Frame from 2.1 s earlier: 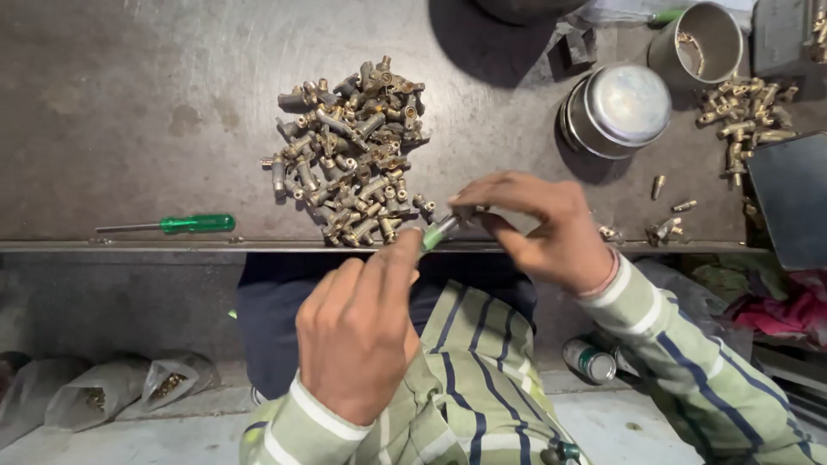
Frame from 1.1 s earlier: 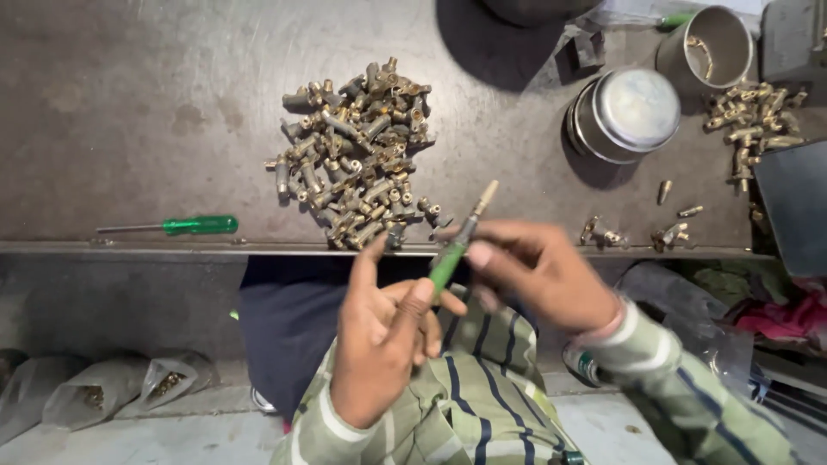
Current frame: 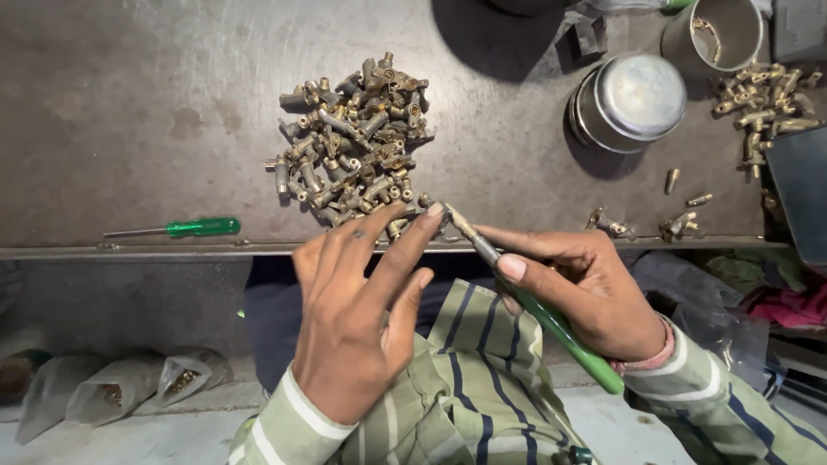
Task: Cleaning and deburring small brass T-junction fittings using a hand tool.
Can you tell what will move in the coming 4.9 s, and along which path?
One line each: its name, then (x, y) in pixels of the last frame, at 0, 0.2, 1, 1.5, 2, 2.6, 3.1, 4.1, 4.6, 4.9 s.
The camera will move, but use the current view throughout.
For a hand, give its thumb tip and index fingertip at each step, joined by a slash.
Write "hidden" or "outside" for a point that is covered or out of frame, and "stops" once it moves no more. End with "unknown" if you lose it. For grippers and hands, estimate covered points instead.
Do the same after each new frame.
green-handled deburring tool: (536, 306) (530, 302) (445, 244) (416, 274) (421, 257) (429, 270) (411, 273) (358, 263) (433, 253) (415, 270)
brass T-junction fitting: (542, 255) (533, 242) (500, 194) (500, 212) (487, 194) (524, 173) (487, 218) hidden hidden hidden
brass T-junction fitting: (426, 201) (426, 201) (426, 201) (426, 201) (426, 201) (426, 201) (426, 201) (435, 212) (483, 200) (464, 209)
left hand: (423, 279)/(433, 207) (434, 292)/(439, 227) (395, 282)/(421, 244) (383, 292)/(365, 242) (410, 268)/(390, 235) (408, 286)/(393, 244) (382, 293)/(374, 244) (344, 282)/(318, 240) (415, 287)/(412, 240) (404, 294)/(382, 243)
right hand: (509, 266)/(476, 229) (503, 259)/(471, 223) (529, 179)/(506, 159) (515, 199)/(500, 174) (510, 190)/(494, 179) (552, 162)/(530, 150) (504, 214)/(492, 201) (459, 223)/(454, 207) (491, 225)/(494, 213) (475, 241)/(480, 225)

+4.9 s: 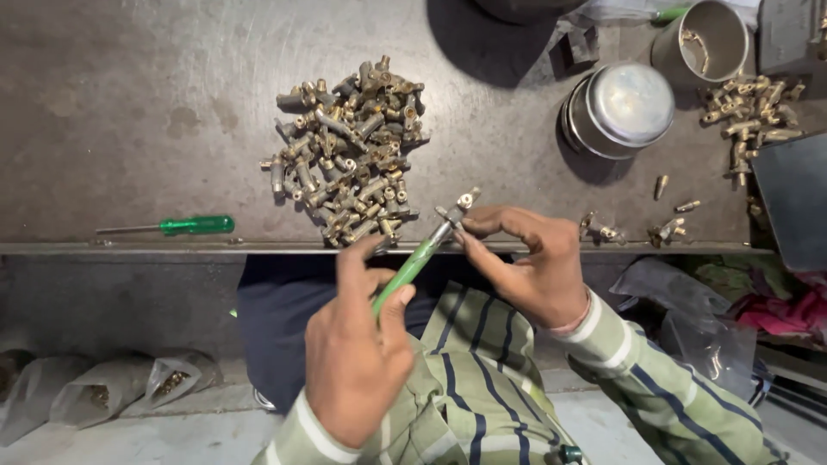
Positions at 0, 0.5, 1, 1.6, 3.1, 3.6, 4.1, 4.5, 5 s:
green-handled deburring tool: (410, 269) (392, 286) (462, 275) (547, 321) (427, 259) (414, 275) (439, 274) (428, 270) (419, 258)
brass T-junction fitting: (459, 208) (443, 235) (488, 250) (563, 276) (493, 213) (488, 218) (498, 214) (526, 179) (486, 215)
left hand: (398, 292)/(378, 241) (384, 304)/(367, 272) (450, 298)/(418, 235) (389, 282)/(447, 223) (388, 291)/(396, 251) (400, 290)/(379, 242) (417, 291)/(407, 255) (412, 288)/(395, 246) (387, 284)/(393, 254)
right hand: (470, 241)/(475, 226) (459, 224)/(448, 204) (479, 253)/(450, 233) (512, 279)/(482, 246) (513, 209)/(493, 190) (508, 205)/(494, 198) (520, 197)/(506, 187) (555, 166)/(536, 157) (509, 208)/(493, 207)

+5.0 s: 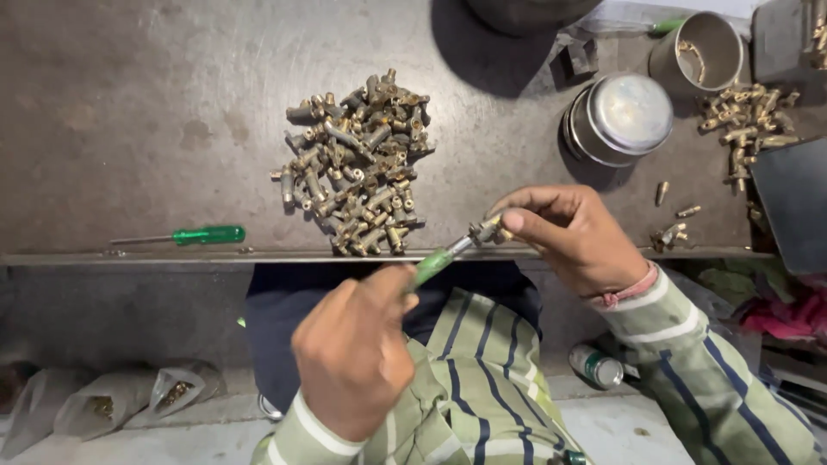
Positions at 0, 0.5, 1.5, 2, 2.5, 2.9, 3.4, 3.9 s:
green-handled deburring tool: (426, 270) (447, 291) (427, 279) (422, 241) (360, 233) (332, 289) (438, 264) (359, 324)
brass T-junction fitting: (491, 227) (543, 206) (499, 227) (504, 211) hidden hidden hidden hidden
brass T-junction fitting: (408, 214) (408, 214) (408, 214) (408, 214) (408, 214) (407, 217) (480, 219) (413, 270)
left hand: (395, 295)/(402, 266) (421, 304)/(412, 258) (407, 304)/(396, 271) (401, 251)/(388, 188) (348, 258)/(312, 210) (317, 314)/(286, 282) (407, 325)/(422, 264) (350, 333)/(322, 315)
right hand: (512, 219)/(497, 218) (575, 200)/(553, 180) (538, 219)/(503, 208) (546, 180)/(519, 178) (490, 219)/(481, 204) (431, 233)/(429, 220) (490, 243)/(490, 232) (471, 244)/(458, 227)

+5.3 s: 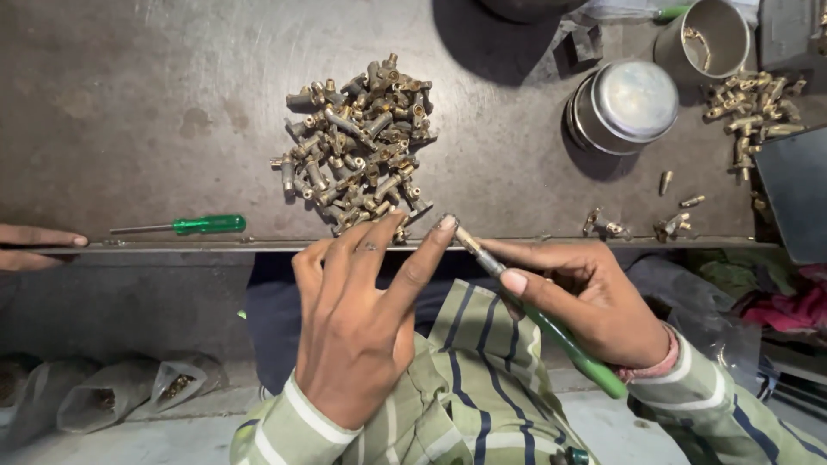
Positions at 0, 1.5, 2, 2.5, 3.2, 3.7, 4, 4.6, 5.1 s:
green-handled deburring tool: (539, 314) (429, 269) (420, 253) (439, 269) (434, 271) (432, 278) (521, 122) (343, 269) (425, 264)
brass T-junction fitting: hidden (508, 202) (489, 203) (501, 203) (507, 204) (504, 224) (613, 20) hidden hidden
brass T-junction fitting: (415, 203) (415, 203) (415, 203) (415, 203) (415, 203) (415, 203) (414, 205) (412, 209) (476, 207)
left hand: (407, 291)/(445, 219) (406, 284)/(392, 243) (385, 284)/(391, 259) (421, 282)/(405, 248) (415, 277)/(399, 233) (414, 287)/(396, 243) (499, 165)/(469, 92) (336, 299)/(303, 255) (412, 296)/(400, 249)
right hand: (508, 283)/(478, 242) (525, 198)/(500, 168) (503, 210)/(487, 194) (521, 198)/(503, 190) (524, 201)/(499, 188) (515, 222)/(500, 210) (535, 170)/(511, 165) (433, 222)/(431, 199) (488, 228)/(486, 223)

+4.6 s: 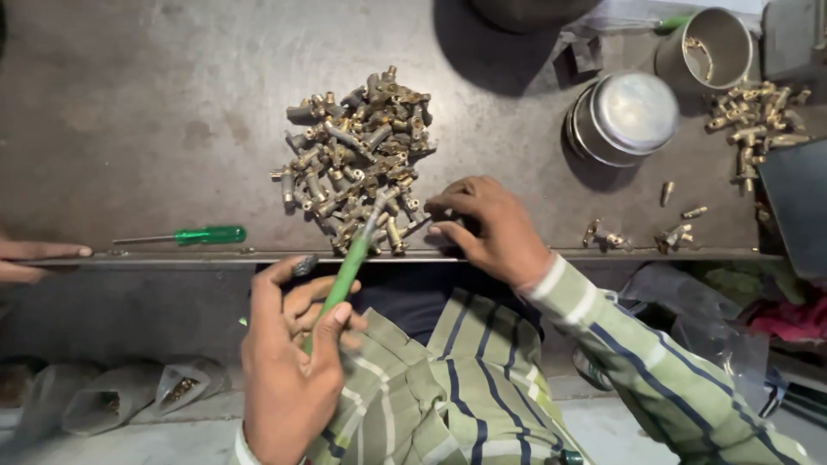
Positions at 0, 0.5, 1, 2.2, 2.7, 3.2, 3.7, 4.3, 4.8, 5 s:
green-handled deburring tool: (346, 274) (429, 271) (417, 270) (439, 299) (372, 306) (454, 292) (543, 324) (545, 322) (415, 263) (424, 268)
brass T-junction fitting: (416, 214) (480, 213) (474, 219) (504, 236) (414, 255) (495, 303) (557, 289) (563, 284) (488, 246) (529, 196)
left hand: (339, 304)/(306, 260) (415, 303)/(403, 256) (411, 309)/(427, 254) (428, 314)/(401, 266) (367, 323)/(343, 302) (435, 297)/(421, 246) (416, 297)/(445, 231) (398, 304)/(458, 231) (400, 289)/(379, 252) (392, 297)/(383, 265)
right hand: (437, 227)/(436, 203) (493, 234)/(491, 228) (481, 243)/(483, 232) (494, 227)/(478, 198) (452, 235)/(445, 210) (477, 267)/(449, 249) (508, 293)/(481, 249) (510, 290)/(483, 248) (495, 221)/(475, 205) (559, 169)/(529, 164)

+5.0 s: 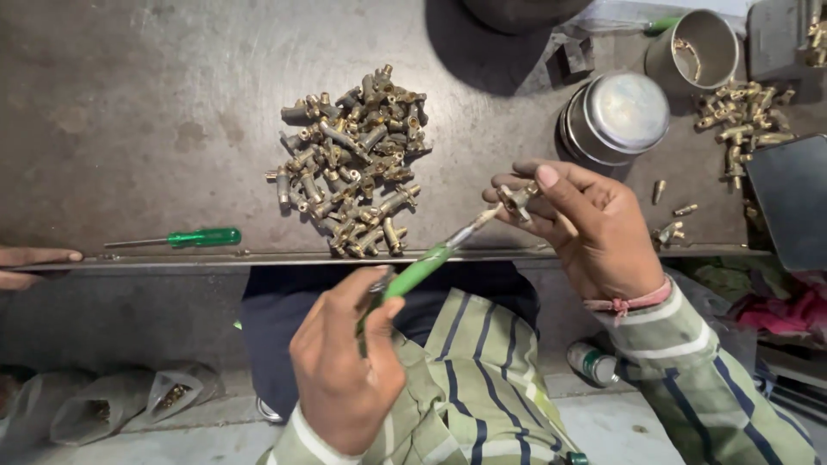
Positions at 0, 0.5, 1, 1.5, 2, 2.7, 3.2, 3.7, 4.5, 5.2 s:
green-handled deburring tool: (416, 273) (421, 267) (415, 262) (419, 275) (437, 283) (437, 269) (419, 271) (446, 294) (478, 272) (524, 309)
brass T-junction fitting: (518, 200) (483, 224) (469, 216) (488, 211) (494, 225) (485, 220) (480, 222) (529, 201) (524, 254) (555, 286)
left hand: (384, 302)/(375, 270) (386, 303)/(391, 268) (378, 307)/(403, 269) (400, 292)/(378, 254) (407, 307)/(403, 265) (405, 301)/(417, 269) (386, 301)/(391, 270) (411, 307)/(410, 263) (442, 301)/(410, 238) (384, 286)/(439, 212)
right hand: (548, 172)/(518, 167) (508, 215)/(488, 201) (494, 206)/(475, 210) (504, 208)/(487, 201) (507, 216)/(497, 204) (496, 223)/(485, 206) (498, 225)/(484, 210) (560, 192)/(535, 176) (481, 258)/(461, 242) (494, 296)/(481, 233)

